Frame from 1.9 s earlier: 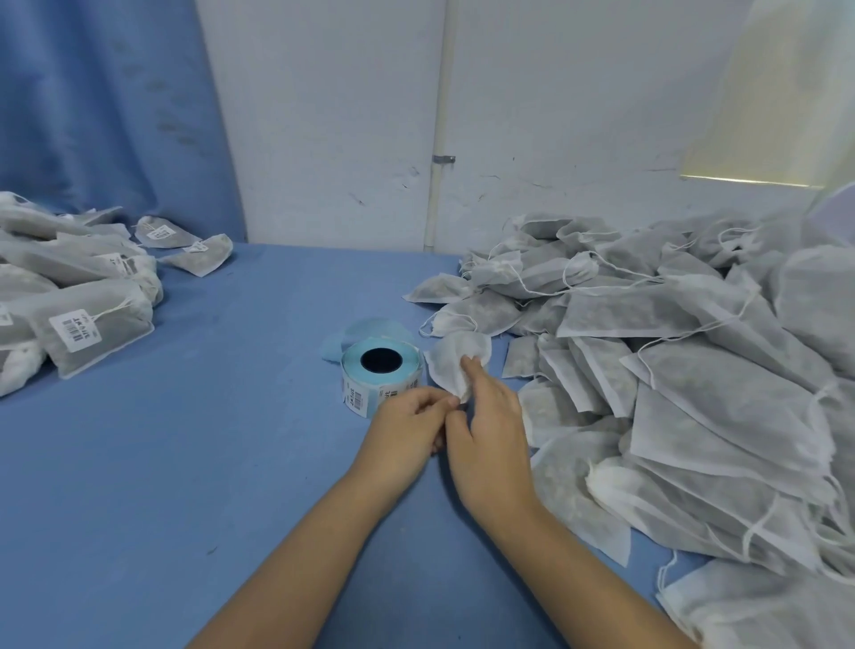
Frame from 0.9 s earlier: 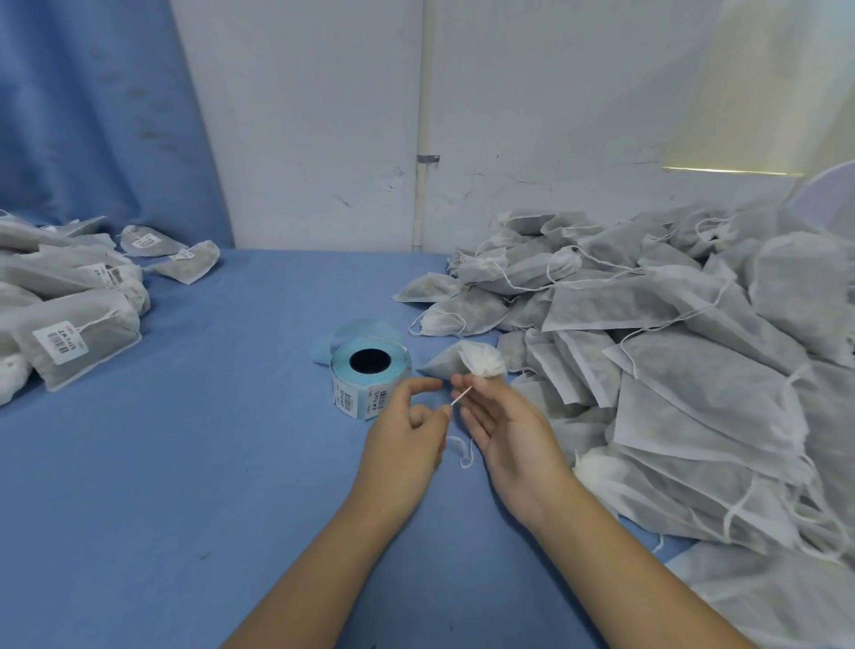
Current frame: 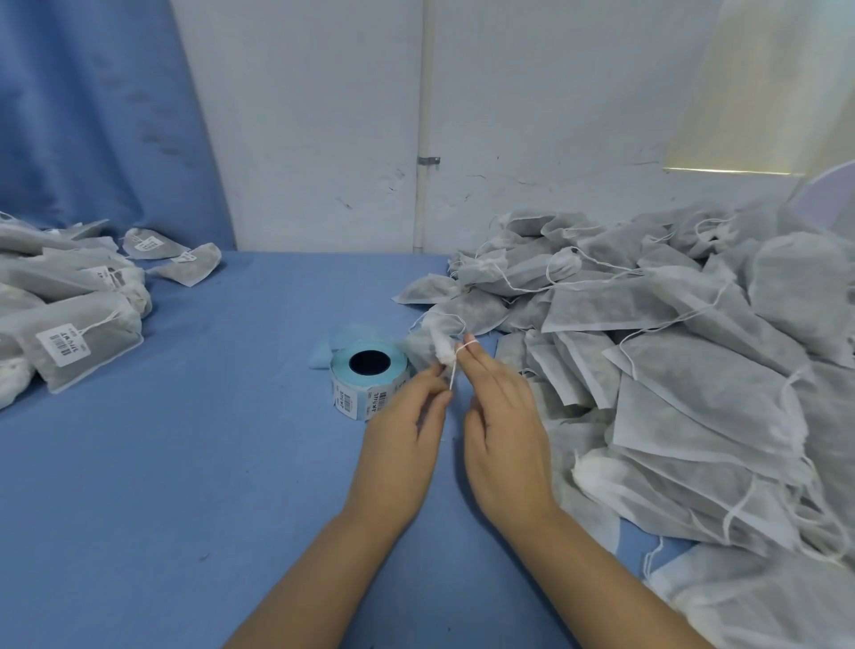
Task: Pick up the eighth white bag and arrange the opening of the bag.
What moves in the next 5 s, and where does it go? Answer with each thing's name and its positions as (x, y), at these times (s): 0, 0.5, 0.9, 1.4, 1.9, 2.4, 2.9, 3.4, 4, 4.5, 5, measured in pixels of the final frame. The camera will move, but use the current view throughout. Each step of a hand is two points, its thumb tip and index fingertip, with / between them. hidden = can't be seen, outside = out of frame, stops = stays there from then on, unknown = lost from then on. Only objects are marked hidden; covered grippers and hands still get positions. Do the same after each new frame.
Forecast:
white drawstring bag: (434, 343) (458, 366) (456, 378) (465, 378) (470, 375) (471, 373) (465, 377) (465, 382) (449, 385) (417, 392) (419, 389)
left hand: (449, 394)/(467, 395) (457, 398)/(477, 406) (452, 396)/(466, 406) (427, 384)/(436, 396) (440, 389)/(450, 393) (439, 391)/(452, 400) (443, 397)/(450, 402) (439, 399)/(443, 409) (415, 403)/(422, 381) (376, 367)/(382, 368) (407, 386)/(416, 373)
right hand: (483, 407)/(458, 345) (483, 401)/(465, 348) (470, 386)/(468, 365) (440, 402)/(436, 393) (436, 406)/(455, 412) (451, 396)/(444, 398) (468, 385)/(463, 385) (473, 381)/(471, 382) (491, 377)/(482, 374) (462, 396)/(466, 381) (410, 425)/(413, 417)

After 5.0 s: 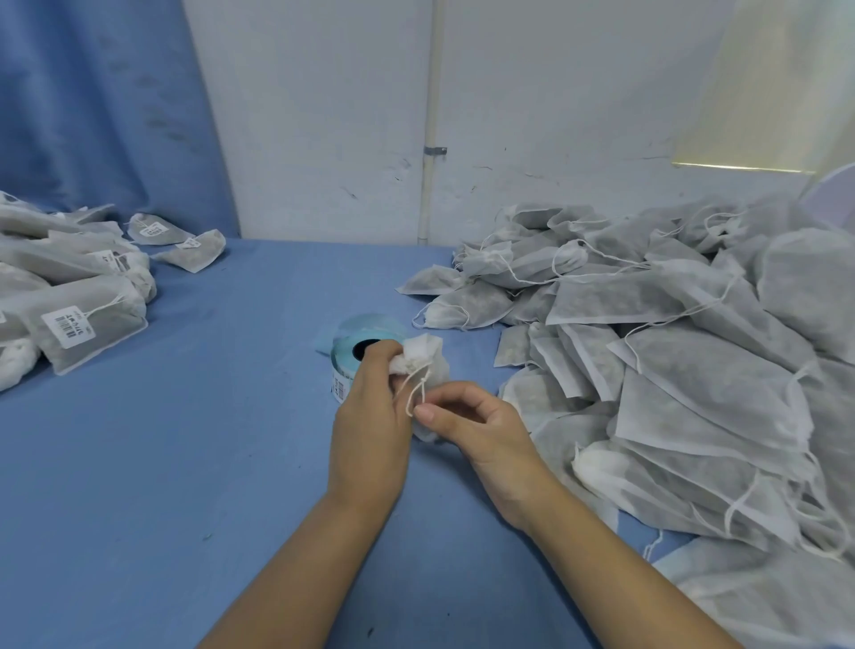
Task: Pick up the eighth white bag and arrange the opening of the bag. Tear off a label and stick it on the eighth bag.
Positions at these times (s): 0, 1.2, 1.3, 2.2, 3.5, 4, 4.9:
white drawstring bag: (422, 377) (425, 379) (427, 375) (397, 368) (378, 413) (374, 409) (375, 416)
left hand: (410, 374)/(419, 361) (422, 378)/(404, 332) (424, 388)/(392, 322) (416, 360)/(403, 338) (361, 408)/(396, 360) (361, 418)/(388, 388) (365, 429)/(399, 399)
right hand: (413, 412)/(416, 405) (454, 385)/(446, 380) (459, 382)/(447, 377) (467, 368)/(459, 379) (438, 381)/(434, 377) (441, 375)/(442, 347) (403, 398)/(401, 376)

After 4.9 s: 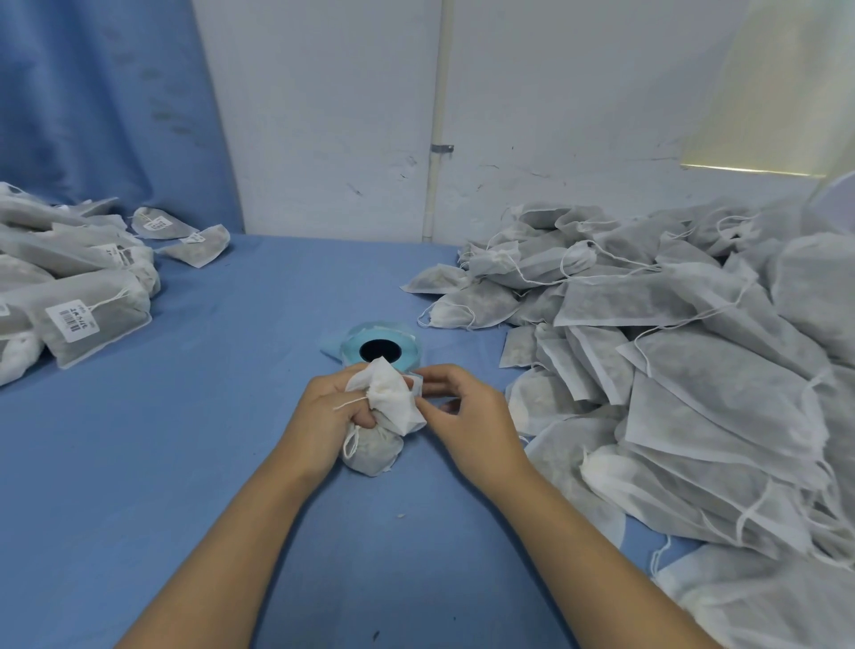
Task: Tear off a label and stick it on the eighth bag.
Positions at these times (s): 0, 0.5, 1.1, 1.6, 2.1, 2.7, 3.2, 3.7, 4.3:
white drawstring bag: (381, 416) (382, 416) (381, 417) (383, 396) (390, 387) (396, 393) (409, 403) (405, 394) (411, 386)
white barcode label: hidden (415, 384) (433, 391) (459, 362) (436, 406) (440, 441) (440, 440) (440, 423) (415, 386)
left hand: (371, 429)/(405, 399) (371, 427)/(402, 399) (370, 429)/(400, 404) (381, 409)/(405, 347) (409, 382)/(406, 360) (426, 387)/(407, 341) (434, 389)/(422, 343) (380, 336)/(408, 344) (394, 336)/(419, 343)
right hand: (409, 398)/(408, 376) (424, 388)/(410, 373) (444, 384)/(425, 375) (474, 367)/(463, 359) (454, 395)/(451, 345) (441, 404)/(402, 393) (443, 404)/(392, 383) (446, 390)/(416, 370) (419, 381)/(428, 340)

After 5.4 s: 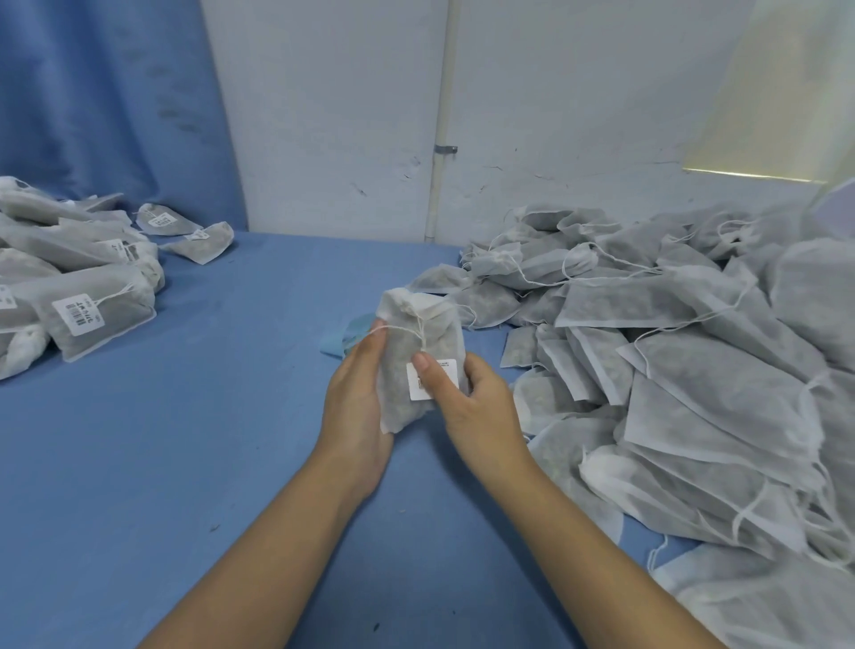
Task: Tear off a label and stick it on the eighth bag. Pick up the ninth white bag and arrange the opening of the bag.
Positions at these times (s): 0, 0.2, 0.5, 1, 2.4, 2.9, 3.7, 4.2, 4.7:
white drawstring bag: (419, 357) (434, 346) (437, 347) (436, 346) (84, 377) stops
white drawstring bag: (542, 400) (542, 400) (542, 400) (542, 400) hidden (463, 375) (462, 357) (467, 352) (470, 355)
white barcode label: (433, 379) (450, 362) (440, 359) (443, 357) hidden hidden hidden hidden hidden
left hand: (399, 324)/(419, 324) (447, 346)/(437, 332) (426, 349)/(446, 345) (430, 348)/(443, 344) (444, 404)/(466, 400) (458, 378)/(468, 395) (443, 367)/(461, 372) (464, 392)/(477, 368) (464, 413)/(478, 362)
right hand: (414, 354)/(425, 376) (440, 338)/(449, 358) (448, 335)/(449, 349) (456, 334)/(462, 359) (500, 395)/(475, 365) (491, 389)/(493, 351) (458, 378)/(450, 395) (465, 368)/(457, 407) (473, 385)/(467, 385)

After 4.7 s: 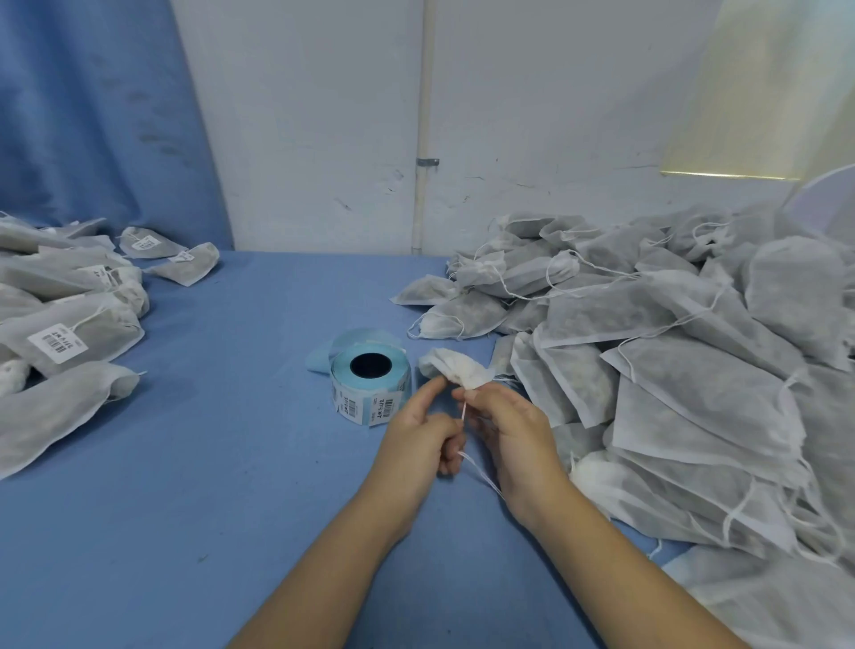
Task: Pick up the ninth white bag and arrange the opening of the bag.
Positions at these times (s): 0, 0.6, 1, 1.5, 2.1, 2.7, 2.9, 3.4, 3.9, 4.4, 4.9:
white drawstring bag: (456, 368) (461, 366) (463, 366) (458, 356) (471, 398) (470, 385) (464, 373) (465, 378) (469, 377) (468, 379) (468, 395)
left hand: (454, 425)/(465, 373) (450, 403)/(456, 402) (451, 396)/(452, 400) (467, 388)/(473, 397) (458, 396)/(473, 407) (437, 389)/(453, 393) (437, 390)/(453, 394) (442, 390)/(458, 396) (443, 394)/(461, 401) (436, 394)/(453, 402) (452, 433)/(456, 384)
right hand: (461, 397)/(455, 398) (475, 378)/(472, 387) (485, 382)/(479, 379) (501, 406)/(482, 343) (484, 379)/(481, 362) (441, 407)/(445, 411) (442, 411)/(452, 411) (468, 391)/(466, 384) (462, 401)/(458, 406) (462, 404)/(465, 411) (500, 390)/(496, 387)

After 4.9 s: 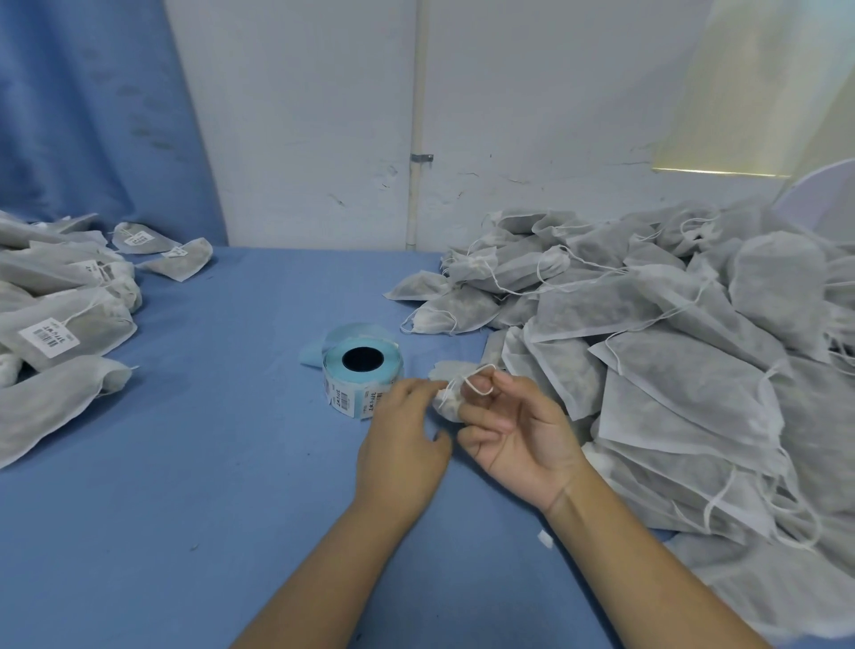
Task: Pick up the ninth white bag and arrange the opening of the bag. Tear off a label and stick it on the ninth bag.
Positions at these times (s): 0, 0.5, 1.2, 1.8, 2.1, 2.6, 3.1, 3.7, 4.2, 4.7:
white drawstring bag: (457, 387) (424, 370) (395, 367) (378, 375) (361, 383) (359, 431) (364, 434) (365, 433) (396, 442) (393, 444)
blue roll of barcode labels: (362, 373) (362, 373) hidden hidden hidden (360, 372) (360, 372) (331, 372) stops
left hand: (443, 426)/(447, 377) (382, 350)/(384, 346) (380, 362)/(367, 335) (374, 349)/(379, 359) (359, 362)/(358, 359) (338, 421)/(367, 365) (343, 417)/(374, 385) (335, 401)/(351, 404) (379, 418)/(402, 394) (382, 422)/(415, 400)
right hand: (487, 382)/(484, 379) (456, 374)/(458, 374) (413, 378)/(411, 374) (398, 399)/(403, 396) (401, 404)/(412, 408) (416, 422)/(400, 356) (391, 394)/(399, 393) (447, 376)/(451, 378) (439, 377)/(442, 355) (414, 390)/(410, 370)

